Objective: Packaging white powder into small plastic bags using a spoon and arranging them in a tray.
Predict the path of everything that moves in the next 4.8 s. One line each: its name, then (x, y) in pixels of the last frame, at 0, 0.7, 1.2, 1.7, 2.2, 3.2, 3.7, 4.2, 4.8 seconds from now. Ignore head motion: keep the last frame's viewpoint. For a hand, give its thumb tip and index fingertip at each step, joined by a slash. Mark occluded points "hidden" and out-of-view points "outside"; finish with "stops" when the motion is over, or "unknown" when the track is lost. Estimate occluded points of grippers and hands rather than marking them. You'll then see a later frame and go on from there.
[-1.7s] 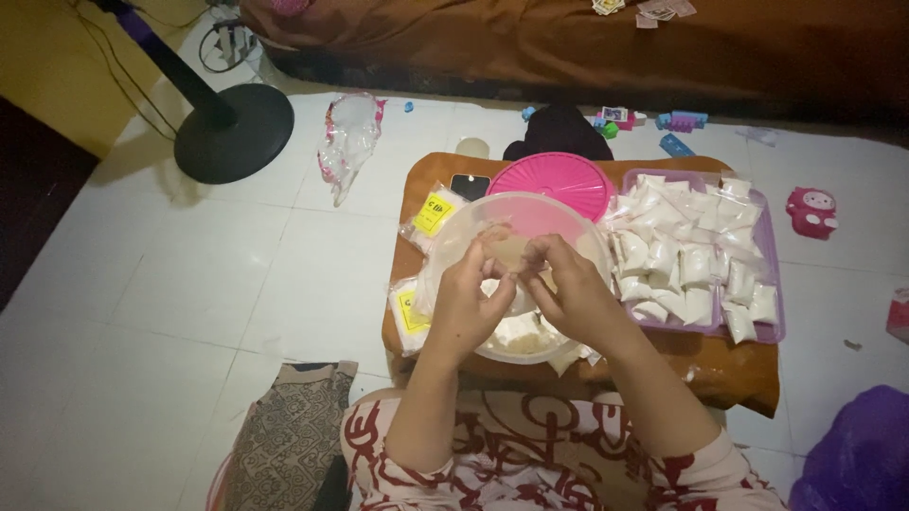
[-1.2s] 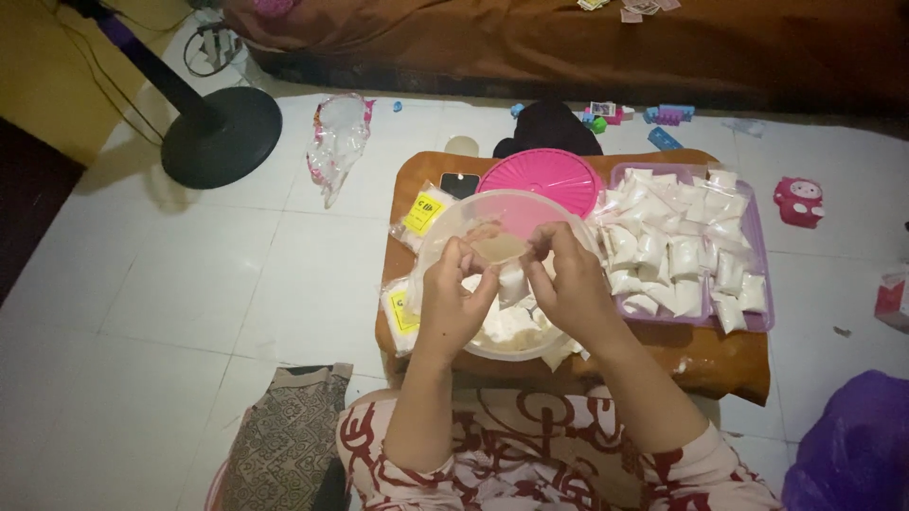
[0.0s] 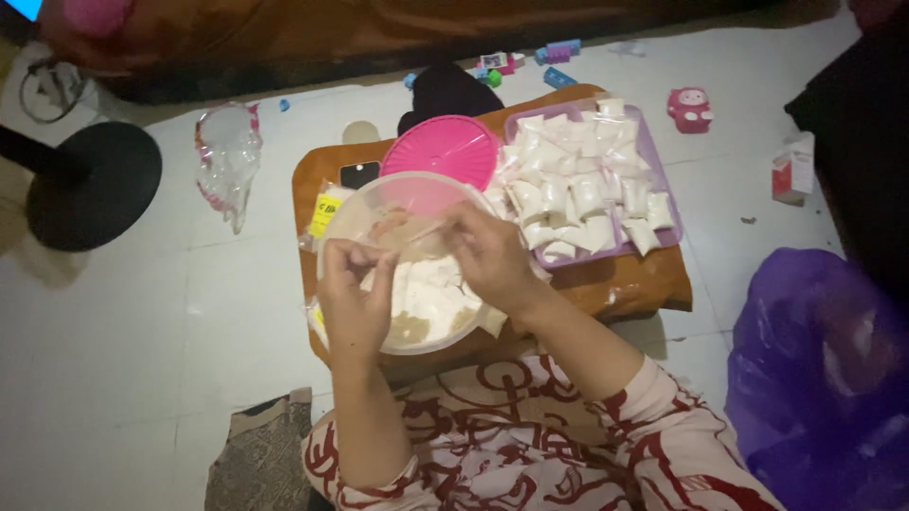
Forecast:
small clear plastic bag: (415, 238) (382, 250) (369, 243) (278, 280) (340, 304) hidden hidden hidden hidden
small clear plastic bag: hidden hidden hidden hidden hidden hidden hidden (365, 343) (426, 259)
pack of empty plastic bags with yellow label: (317, 318) (317, 318) (317, 318) (317, 318) (317, 318) (289, 354) (273, 375) (280, 370) (307, 326)
small bag filled with white powder: (642, 236) (630, 212) (632, 228) (634, 245) stops
left hand: (392, 252)/(363, 264) (392, 247)/(368, 255) (382, 246)/(355, 242) (265, 287)/(245, 295) (349, 325)/(331, 287) (283, 372)/(299, 398) (321, 398)/(331, 396) (368, 365)/(342, 352) (334, 307)/(294, 295)
right hand: (443, 228)/(440, 229) (638, 195)/(647, 179) (622, 183)/(614, 137) (412, 271)/(413, 243) (413, 270)/(414, 243) (352, 353)/(338, 346) (353, 359)/(357, 361) (353, 340)/(349, 338) (441, 240)/(446, 248)

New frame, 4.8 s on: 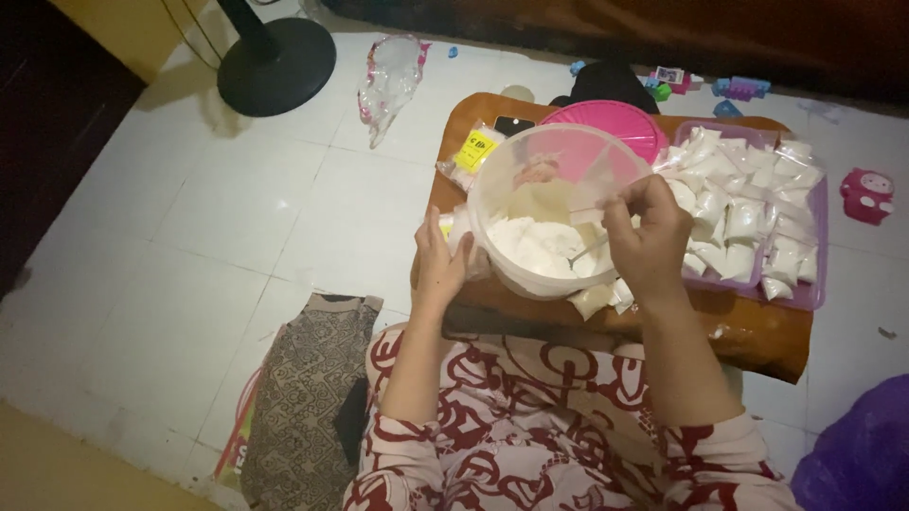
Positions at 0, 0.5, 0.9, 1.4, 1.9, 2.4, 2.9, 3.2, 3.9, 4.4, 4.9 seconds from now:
small clear plastic bag: (594, 210) (572, 208) (582, 199) (567, 183) (582, 201) (576, 195) (573, 203) stops
left hand: (469, 232)/(435, 209) (506, 221)/(493, 181) (572, 215)/(577, 172) (550, 191)/(547, 157) (581, 230)/(588, 177) (567, 205)/(577, 174) (563, 200)/(573, 183) (565, 204)/(572, 185) (574, 205)/(578, 197) (566, 210)/(566, 207) (562, 206)/(568, 201)
right hand: (617, 198)/(620, 206) (593, 207)/(587, 202) (605, 191)/(606, 162) (601, 195)/(622, 153) (578, 214)/(597, 175) (578, 217)/(601, 178) (585, 213)/(597, 175) stops

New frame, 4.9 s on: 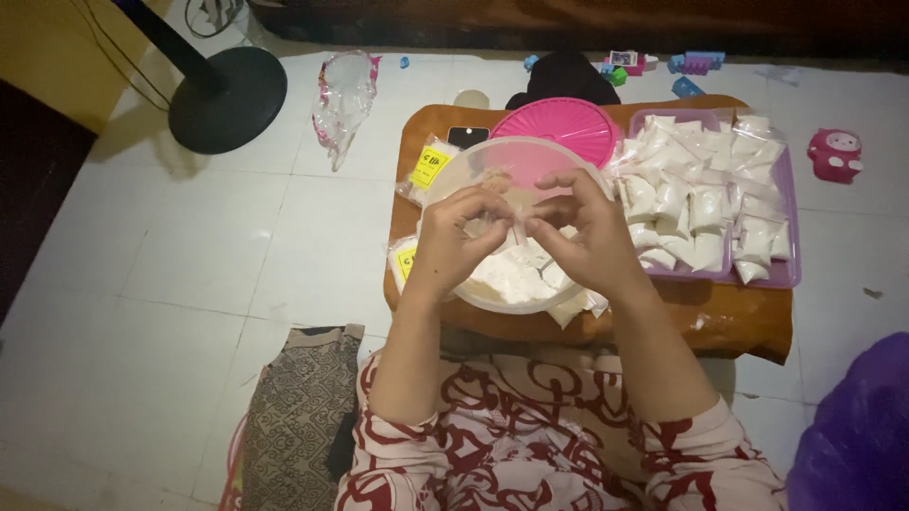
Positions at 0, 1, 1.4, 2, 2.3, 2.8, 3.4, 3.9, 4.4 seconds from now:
small clear plastic bag: (520, 224) (520, 227) (522, 225) (521, 230) (525, 233) (523, 236) (515, 209) (518, 203) (520, 202)
left hand: (509, 222)/(513, 218) (519, 228)/(513, 231) (525, 228)/(515, 226) (523, 233)/(523, 234) (523, 239)/(513, 243) (512, 242)/(510, 244) (502, 209)/(504, 209) (523, 220)/(514, 187) (522, 216)/(511, 177)
right hand: (532, 224)/(541, 186) (524, 241)/(539, 210) (528, 235)/(550, 220) (527, 240)/(550, 230) (528, 238)/(547, 230) (541, 233)/(547, 237) (522, 244)/(519, 237) (530, 228)/(513, 228) (552, 211)/(540, 205)

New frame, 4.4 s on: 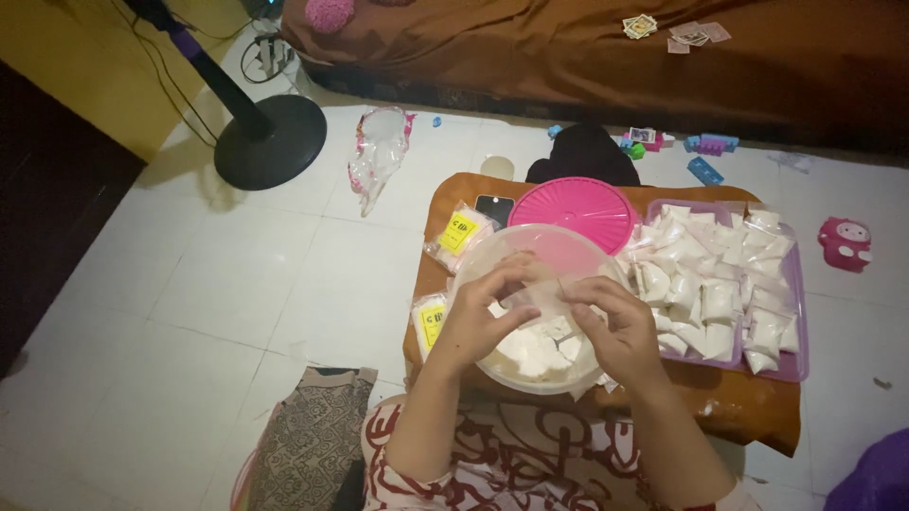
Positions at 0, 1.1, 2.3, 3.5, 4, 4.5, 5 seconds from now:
metal spoon: hidden hidden (543, 330) (629, 257) (603, 272) (559, 310) (603, 275)
small clear plastic bag: (544, 295) (541, 306) (503, 281) (527, 296) (531, 296) (522, 298) (512, 288)
left hand: (545, 311)/(536, 273) (556, 319)/(544, 285) (524, 288)/(508, 264) (544, 310)/(526, 271) (552, 306)/(530, 276) (549, 316)/(531, 279) (531, 296)/(522, 267)
right hand: (574, 305)/(562, 297) (569, 306)/(536, 299) (535, 313)/(531, 306) (699, 219)/(686, 230) (654, 239)/(630, 250) (590, 320)/(578, 316) (662, 271)/(648, 279)

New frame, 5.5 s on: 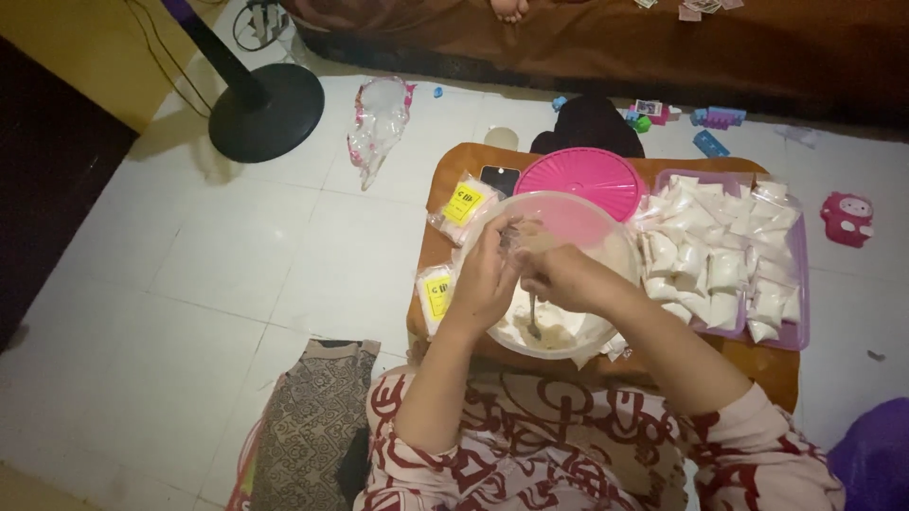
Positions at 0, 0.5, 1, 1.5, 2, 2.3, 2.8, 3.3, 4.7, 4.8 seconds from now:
metal spoon: (533, 309) (590, 230) (636, 222) (574, 265) (581, 239) (533, 294) (563, 252) (640, 223) (584, 255) (606, 239)
small clear plastic bag: (511, 241) (521, 247) (537, 256) (532, 259) (525, 249) (526, 252) (529, 257) (537, 260) (520, 250) (515, 247)
left hand: (526, 250)/(518, 217) (539, 255)/(520, 216) (550, 276)/(532, 225) (548, 266)/(531, 217) (548, 260)/(522, 217) (557, 268)/(527, 217) (555, 269)/(528, 219) (554, 283)/(531, 232) (544, 251)/(535, 225) (530, 249)/(525, 226)
right hand: (528, 285)/(530, 286) (631, 197)/(626, 201) (700, 188)/(693, 195) (600, 263)/(595, 263) (610, 220)/(607, 213) (546, 273)/(547, 269) (590, 226)/(584, 229) (724, 193)/(701, 198) (640, 271)/(631, 272) (705, 258)/(679, 253)

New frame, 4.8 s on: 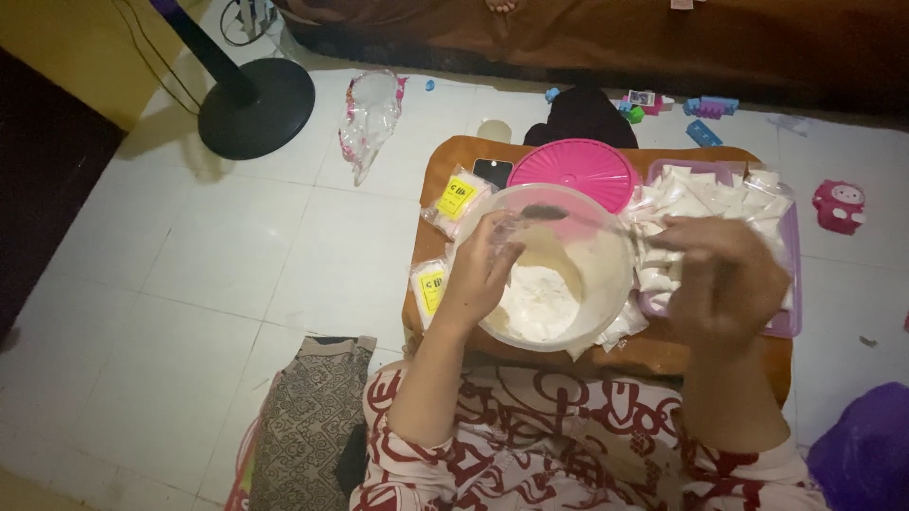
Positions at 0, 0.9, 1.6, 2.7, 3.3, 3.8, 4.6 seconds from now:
metal spoon: (596, 227) (531, 271) (623, 228) (596, 235) (625, 226) (536, 296) (603, 218)
small clear plastic bag: (507, 238) (505, 239) (521, 245) (528, 254) (510, 239) (507, 232) (517, 239)
left hand: (521, 240)/(517, 217) (528, 239)/(509, 207) (550, 258)/(519, 203) (548, 272)/(523, 216) (522, 242)/(508, 207) (517, 238)/(507, 205) (534, 246)/(509, 205)
right hand: (695, 244)/(669, 240) (544, 245)/(547, 249) (674, 200)/(655, 208) (664, 212)/(648, 211) (722, 215)/(695, 232) (538, 272)/(531, 272) (655, 186)/(636, 195)

